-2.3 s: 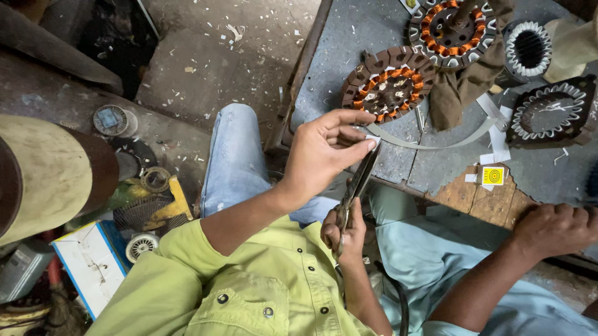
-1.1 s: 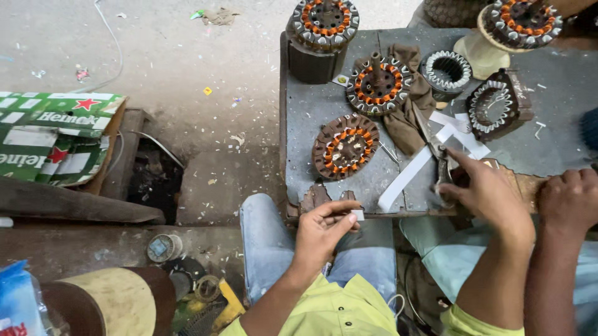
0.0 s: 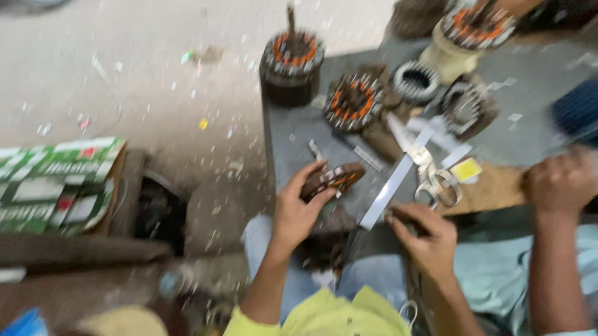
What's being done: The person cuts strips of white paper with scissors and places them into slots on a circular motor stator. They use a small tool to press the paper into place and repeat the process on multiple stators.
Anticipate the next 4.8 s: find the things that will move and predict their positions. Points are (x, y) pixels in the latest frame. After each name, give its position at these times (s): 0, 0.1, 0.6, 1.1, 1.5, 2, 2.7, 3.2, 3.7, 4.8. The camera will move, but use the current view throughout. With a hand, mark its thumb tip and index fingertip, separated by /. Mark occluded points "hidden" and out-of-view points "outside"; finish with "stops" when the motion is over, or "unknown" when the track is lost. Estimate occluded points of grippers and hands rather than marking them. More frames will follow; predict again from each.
brown stator marked IDK: (333, 181) (331, 185) (325, 193) (330, 196) (334, 198) (338, 197) (330, 199) stops
small white paper piece: (388, 214) (378, 213) (339, 197) (341, 201) (346, 202) (347, 204) hidden hidden hidden hidden
left hand: (331, 192)/(322, 167) (329, 198)/(322, 172) (324, 206)/(318, 181) (334, 207)/(330, 183) (339, 207)/(335, 185) (341, 208)/(335, 185) (328, 209)/(327, 185) stops
right hand: (392, 220)/(397, 205) (379, 220)/(384, 207) (347, 205)/(342, 199) (351, 205)/(343, 199) (359, 210)/(347, 202) (360, 213)/(344, 201) (352, 223)/(341, 201) stops

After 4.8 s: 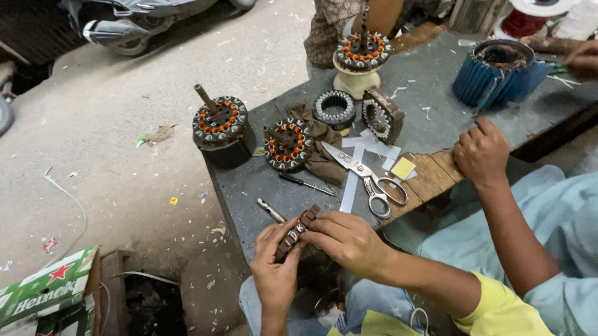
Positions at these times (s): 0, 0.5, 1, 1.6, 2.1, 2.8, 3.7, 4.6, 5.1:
brown stator marked IDK: (297, 232) (297, 233) (308, 247) (312, 251) (312, 251) (303, 224) (313, 247) (291, 226) (289, 223)
black-handled screwdriver: (305, 184) (305, 184) (305, 184) (305, 184) (305, 184) (305, 184) (305, 184) (293, 173) (332, 207)
left hand: (303, 243)/(292, 222) (303, 242)/(292, 220) (321, 256)/(296, 226) (327, 264)/(299, 233) (325, 261)/(300, 236) (315, 235)/(294, 216) (326, 257)/(305, 239) (301, 234)/(283, 217) (301, 231)/(284, 213)
right hand: (321, 244)/(307, 230) (323, 243)/(307, 227) (316, 248)/(310, 222) (320, 252)/(319, 232) (320, 247)/(318, 234) (315, 220)/(318, 220) (323, 239)/(328, 230) (302, 182)/(295, 168) (338, 210)/(337, 201)

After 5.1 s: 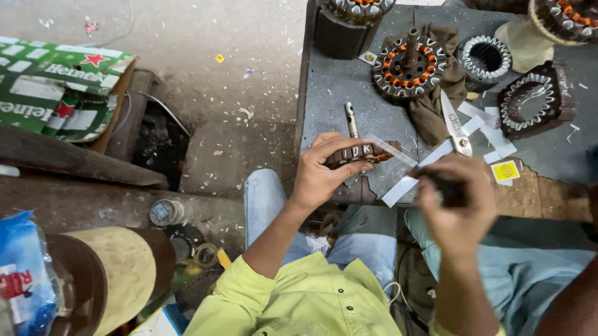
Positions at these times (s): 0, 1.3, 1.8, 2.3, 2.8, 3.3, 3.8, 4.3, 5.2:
brown stator marked IDK: (361, 153) (376, 169) (373, 170) (372, 158) (382, 159) (378, 159) (374, 158) (373, 159) (363, 149)
black-handled screwdriver: (419, 168) (386, 189) (392, 186) (439, 228) (482, 180) (453, 168) (477, 171) (458, 156) (432, 159)
left hand: (367, 169)/(363, 141) (372, 188)/(366, 161) (370, 183)/(357, 153) (376, 174)/(363, 131) (387, 175)/(385, 145) (387, 171)/(385, 146) (379, 169)/(377, 146) (379, 170)/(379, 146) (371, 150)/(365, 131)
right hand: (425, 175)/(437, 167) (392, 209)/(391, 186) (398, 212)/(398, 193) (425, 231)/(427, 203) (441, 173)/(459, 168) (408, 166)/(438, 163) (445, 166)/(463, 168) (418, 158)/(444, 155) (411, 155)/(420, 144)

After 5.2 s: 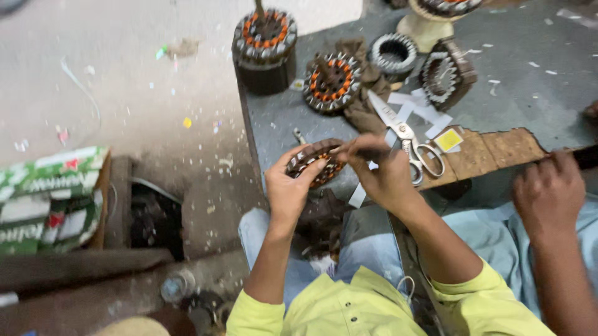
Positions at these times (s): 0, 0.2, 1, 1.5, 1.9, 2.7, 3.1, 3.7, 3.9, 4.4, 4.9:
large metal scissors: (405, 133) (405, 133) (405, 137) (403, 136) (433, 148) (377, 239) (376, 230) (381, 221) (369, 226) (392, 220) (447, 147)
brown stator marked IDK: (315, 163) (310, 156) (312, 149) stops
black-handled screwdriver: (366, 153) (353, 120) (353, 150) stops
long white paper strip: (360, 193) (360, 193) (360, 193) (384, 157) (369, 150) (358, 156) (350, 161) (381, 150) stops
small white paper piece: hidden hidden hidden hidden hidden hidden hidden (334, 181) (340, 183) (339, 186) (349, 213)
left hand: (322, 162)/(312, 147) (305, 146)/(298, 134) (356, 222)/(359, 203) (347, 206)/(356, 195) (355, 195)/(355, 183) (345, 189)/(337, 171) (344, 187)/(337, 169) (335, 183)/(334, 167) (341, 185)/(334, 167) (341, 188)/(333, 168) (346, 212)/(350, 204)
right hand: (352, 155)/(355, 143) (361, 126)/(364, 103) (411, 180)/(408, 155) (413, 178)/(420, 137) (438, 182)/(445, 150) (389, 272)/(368, 225) (371, 261)/(374, 216) (386, 244)/(385, 232) (366, 251)/(366, 227) (547, 106)/(543, 94) (436, 167)/(459, 132)

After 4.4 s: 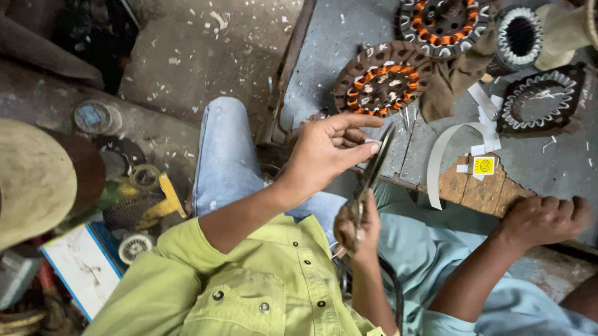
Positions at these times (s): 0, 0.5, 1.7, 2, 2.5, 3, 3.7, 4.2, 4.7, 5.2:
large metal scissors: (361, 191) (507, 175) (541, 212) (515, 153) (506, 140) (518, 148) (496, 135) stops
brown stator marked IDK: (383, 82) (383, 82) (383, 82) (383, 82) (383, 82) (383, 82) (383, 82) (377, 99) (381, 129) (383, 130)
small white paper piece: (373, 145) (357, 174) hidden hidden hidden hidden (390, 162) (405, 162) (390, 146) (392, 143)
left hand: (374, 149)/(379, 122) (356, 173)/(363, 166) (419, 167)/(427, 165) (407, 152)/(413, 150) (400, 155)/(410, 153) (402, 151)/(410, 146) (399, 162)/(407, 146) (375, 108)/(379, 78) (370, 145)/(384, 111) (373, 146)/(389, 114)
right hand: (569, 189)/(575, 177) (451, 180)/(495, 164) (447, 191)/(497, 167) (423, 157)/(466, 130) (425, 159)/(465, 123) (428, 174)/(456, 150) (404, 177)/(410, 171) (402, 168)/(417, 159) (384, 154)/(391, 148) (396, 151)/(400, 144)

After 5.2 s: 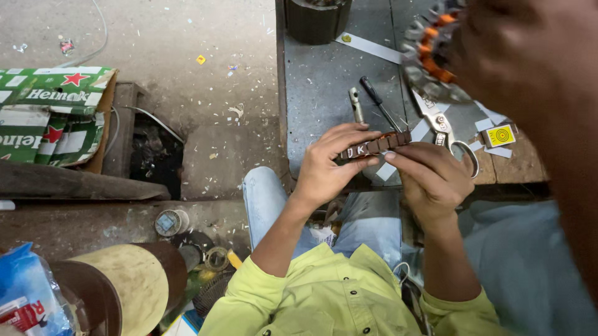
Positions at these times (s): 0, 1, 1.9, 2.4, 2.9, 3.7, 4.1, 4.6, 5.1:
brown stator marked IDK: (372, 147) (372, 145) (379, 131) (377, 119) (373, 140) (372, 175) (371, 176) (372, 165) (371, 145)
left hand: (375, 163)/(375, 133) (371, 159)/(373, 129) (373, 147)/(369, 119) (376, 141)/(371, 115) (377, 158)/(374, 127) (380, 195)/(365, 145) (381, 197)/(363, 146) (379, 179)/(363, 134) (377, 160)/(366, 126)
right hand: (395, 159)/(392, 152) (391, 158)/(381, 147) (398, 150)/(377, 141) (402, 128)/(387, 125) (388, 148)/(410, 127) (387, 180)/(393, 162) (385, 182)/(393, 162) (384, 170)/(396, 151) (384, 148)/(386, 147)

